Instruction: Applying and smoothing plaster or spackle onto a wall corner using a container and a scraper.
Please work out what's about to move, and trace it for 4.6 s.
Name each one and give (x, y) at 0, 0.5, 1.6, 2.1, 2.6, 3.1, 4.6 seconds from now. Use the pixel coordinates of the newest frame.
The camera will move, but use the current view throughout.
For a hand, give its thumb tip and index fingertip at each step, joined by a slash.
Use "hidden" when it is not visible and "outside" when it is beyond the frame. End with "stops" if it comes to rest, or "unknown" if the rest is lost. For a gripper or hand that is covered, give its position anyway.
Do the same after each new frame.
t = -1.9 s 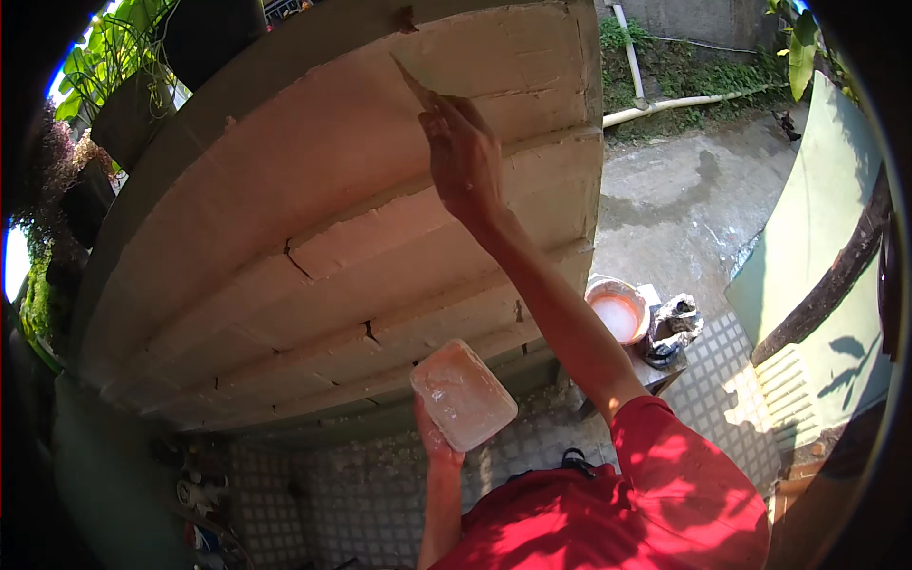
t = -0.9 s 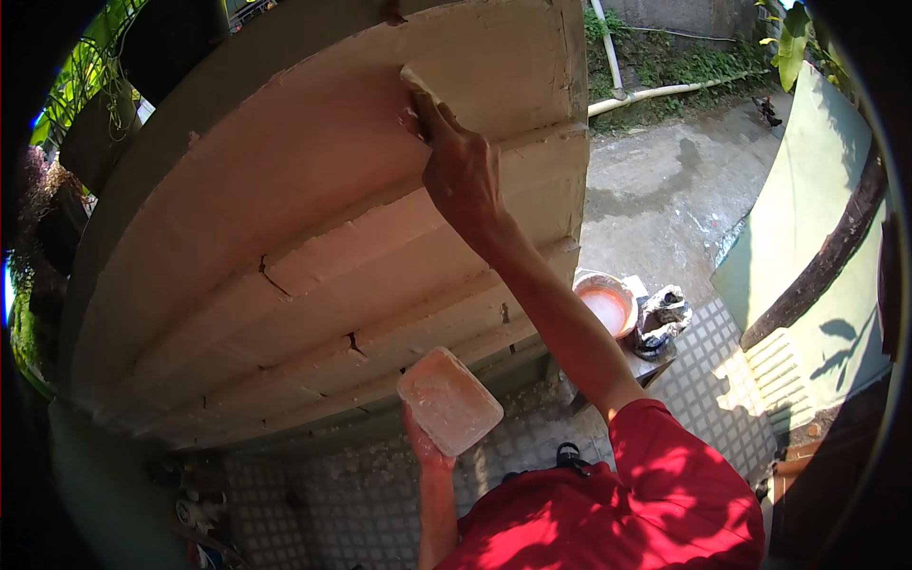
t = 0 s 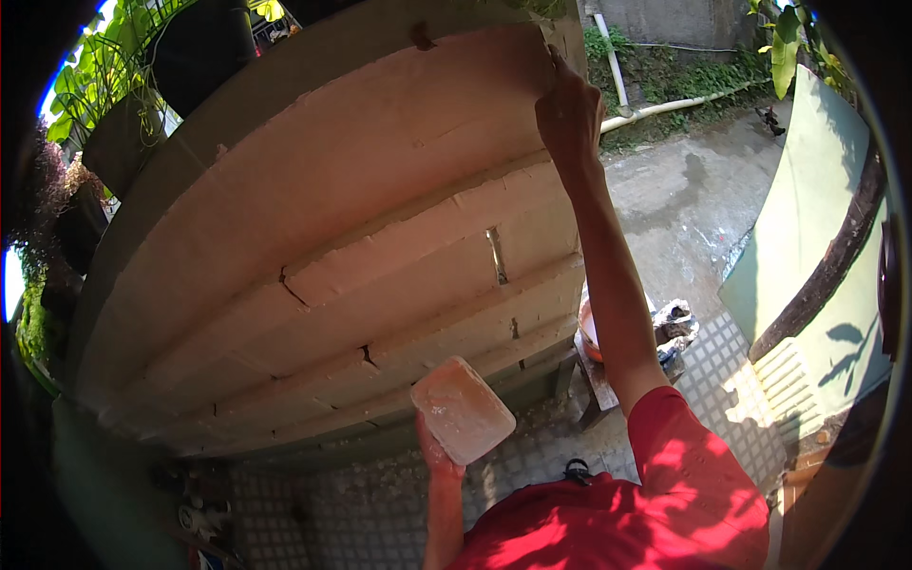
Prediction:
translucent plastic plaster container: (463, 410) (458, 409) (456, 411) (448, 415) (445, 419) (447, 419) (435, 436)
dark red plastic scraper: (556, 64) (532, 77) (452, 98) (406, 106) (444, 121) (463, 126) (566, 95)
left hand: (418, 405)/(438, 388) (413, 406)/(431, 389) (411, 409)/(431, 392) (406, 412)/(424, 394) (401, 418)/(418, 398) (404, 415)/(420, 397) (387, 439)/(407, 417)
right hand: (547, 84)/(537, 55) (535, 117)/(526, 75) (484, 132)/(462, 91) (453, 140)/(425, 90) (486, 149)/(462, 100) (473, 157)/(466, 120) (559, 126)/(551, 86)

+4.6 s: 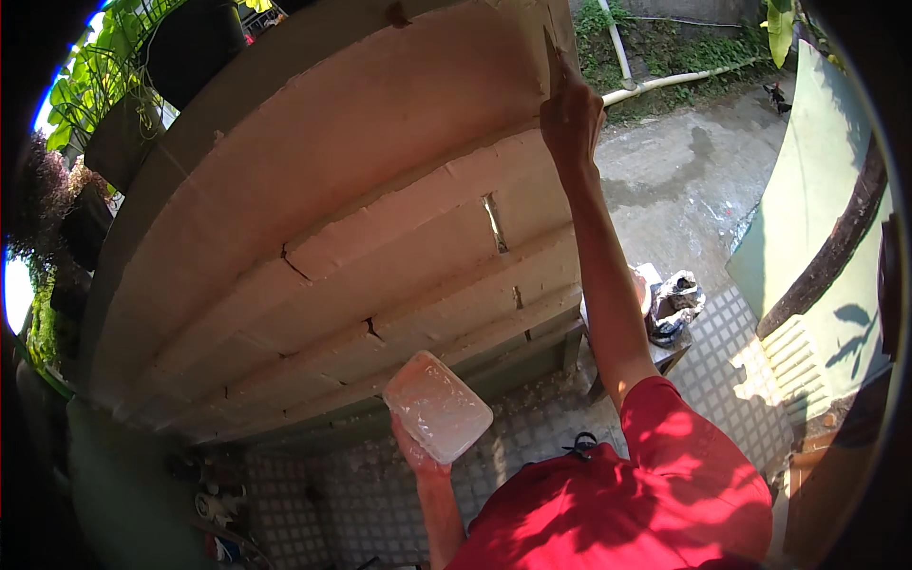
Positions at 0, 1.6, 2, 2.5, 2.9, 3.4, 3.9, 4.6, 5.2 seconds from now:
translucent plastic plaster container: (437, 406) (433, 416) (422, 418) (432, 419) (449, 398) (456, 393) (449, 390) (450, 391) (415, 396)
dark red plastic scraper: (551, 60) (537, 51) (377, 118) (519, 69) (539, 61) (462, 70) (397, 117) (351, 157) (425, 367)
left hand: (390, 410)/(409, 388) (385, 414)/(410, 394) (378, 415)/(400, 397) (385, 418)/(409, 397) (400, 397)/(420, 377) (408, 395)/(427, 373) (406, 395)/(422, 374) (401, 393)/(421, 372) (369, 390)/(399, 373)
right hand: (546, 91)/(536, 51) (545, 79)/(531, 34) (420, 147)/(383, 104) (529, 97)/(516, 68) (545, 102)/(533, 60) (489, 107)/(469, 65) (448, 137)/(425, 95) (374, 179)/(357, 160) (424, 362)/(424, 343)

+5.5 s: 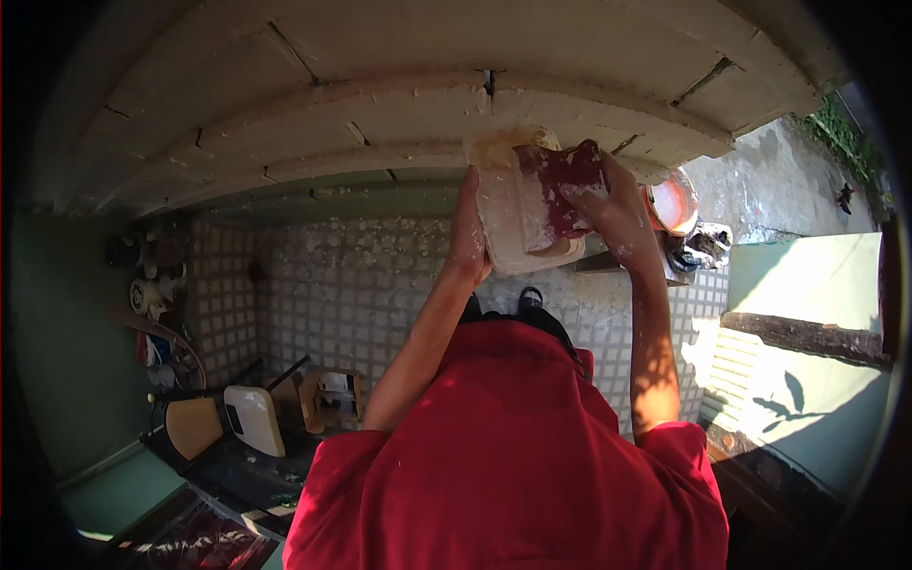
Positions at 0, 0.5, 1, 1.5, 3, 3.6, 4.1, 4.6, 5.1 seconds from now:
translucent plastic plaster container: (516, 211) (514, 215) (543, 205) (597, 165) (631, 155) (706, 126) (654, 123) (599, 152) (542, 184)
dark red plastic scraper: (561, 192) (525, 194) (556, 183) (650, 150) (698, 132) (798, 69) hidden hidden hidden
left hand: (469, 171)/(509, 168) (472, 167)/(515, 167) (505, 156)/(537, 161) (561, 115)/(582, 125) (595, 96)/(619, 118) (677, 58)/(681, 77) (615, 64)/(624, 76) (553, 106)/(572, 114) (483, 156)/(510, 152)
right hand: (573, 191)/(570, 166) (537, 194)/(537, 171) (566, 181)/(560, 151) (661, 153)/(654, 129) (708, 154)/(708, 139) (805, 83)/(800, 67) unknown

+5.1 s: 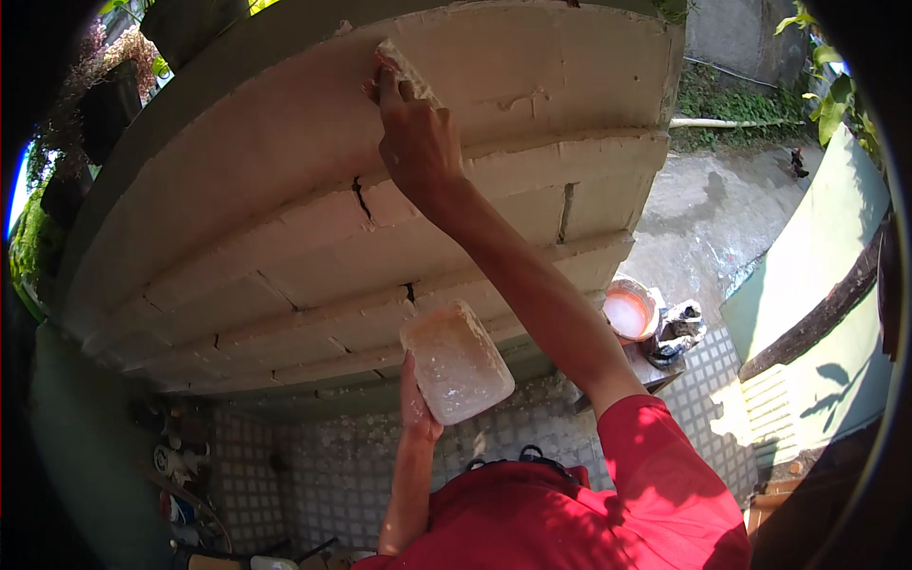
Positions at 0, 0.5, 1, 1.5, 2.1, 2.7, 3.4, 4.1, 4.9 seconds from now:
translucent plastic plaster container: (457, 362) (442, 381) (434, 383) (435, 388) (429, 395) (435, 388) (432, 391) (420, 391) (415, 387)
dark red plastic scraper: (402, 74) (494, 85) (521, 50) (465, 40) (463, 70) (484, 46) (533, 57) (494, 67) (483, 95)
left hand: (404, 355)/(432, 345) (391, 376)/(418, 361) (384, 378)/(412, 363) (383, 381)/(412, 367) (381, 387)/(410, 373) (385, 382)/(414, 367) (383, 386)/(409, 371) (370, 385)/(397, 370) (372, 378)/(396, 362)
right hand: (412, 115)/(403, 77) (491, 123)/(490, 73) (515, 77)/(514, 41) (473, 86)/(460, 38) (482, 105)/(469, 64) (490, 86)/(485, 41) (520, 93)/(516, 50) (485, 105)/(485, 61) (514, 134)/(500, 86)

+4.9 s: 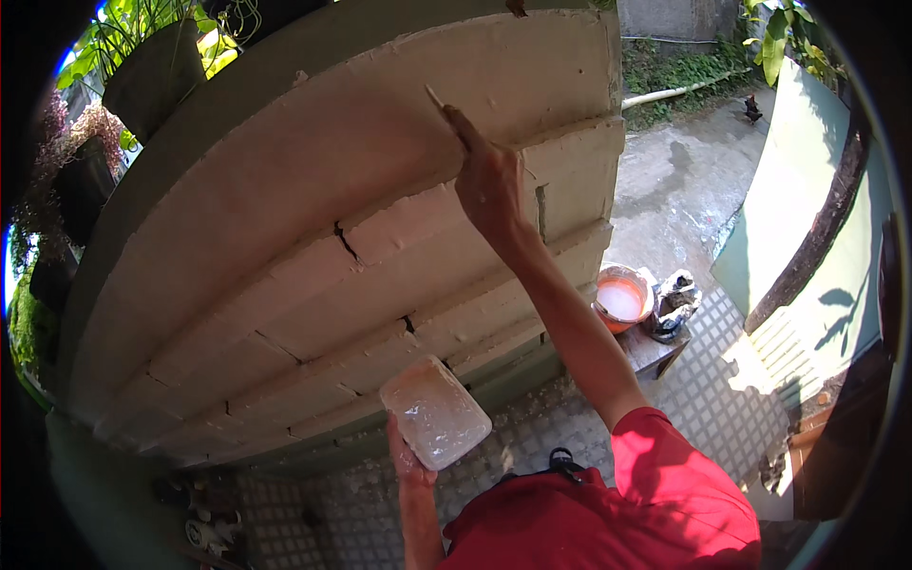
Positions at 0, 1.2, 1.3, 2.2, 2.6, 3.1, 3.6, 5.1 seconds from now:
translucent plastic plaster container: (435, 412) (448, 393) (448, 396) (444, 395) (431, 415) (415, 429) stops
dark red plastic scraper: (446, 115) (602, 74) (600, 73) (382, 98) (408, 65) (369, 110) (282, 176) (414, 71)
left hand: (390, 411)/(411, 392) (400, 393)/(421, 375) (401, 393)/(421, 376) (398, 395)/(418, 379) (383, 415)/(406, 397) (367, 433)/(388, 416) stops
right hand: (483, 147)/(461, 104) (599, 71)/(590, 60) (604, 70)/(599, 56) (402, 131)/(383, 82) (404, 102)/(400, 68) (388, 157)/(364, 105) (318, 199)/(296, 162) (418, 113)/(405, 70)

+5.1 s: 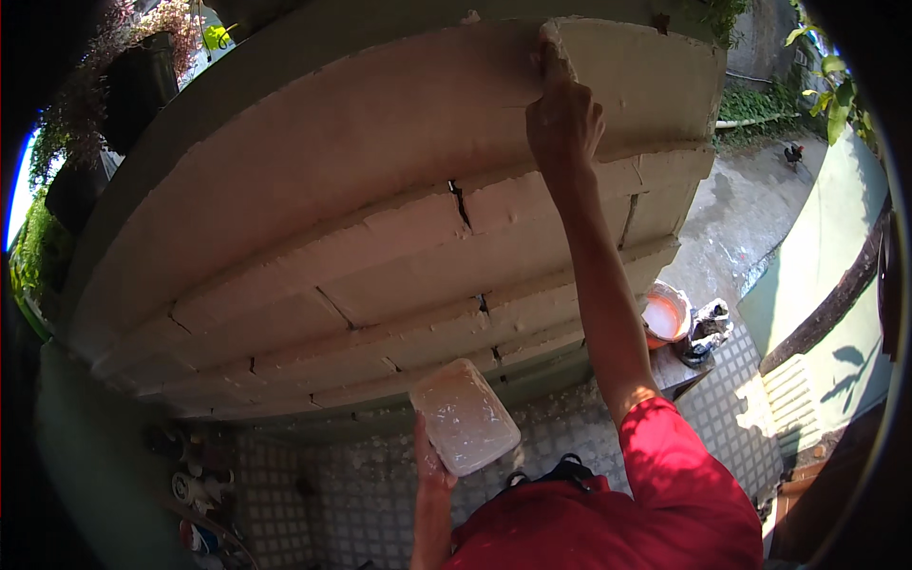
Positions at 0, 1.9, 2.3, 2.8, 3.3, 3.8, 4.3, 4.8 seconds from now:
translucent plastic plaster container: (465, 416) (461, 409) (474, 407) (489, 410) (460, 409) (427, 420) (402, 439) (392, 446)
dark red plastic scraper: (553, 56) (509, 114) (526, 124) (581, 102) (489, 83) (357, 115) (322, 125) (389, 114)
left hand: (417, 413)/(440, 397) (412, 404)/(435, 390) (427, 405)/(446, 388) (440, 412)/(458, 394) (413, 407)/(435, 389) (377, 417)/(404, 400) (357, 437)/(381, 421) (345, 438)/(372, 424)
right hand: (548, 97)/(543, 52) (508, 144)/(501, 106) (535, 157)/(512, 119) (570, 129)/(566, 92) (488, 122)/(480, 82) (394, 149)/(370, 105) (312, 153)/(319, 115) (408, 105)/(422, 106)

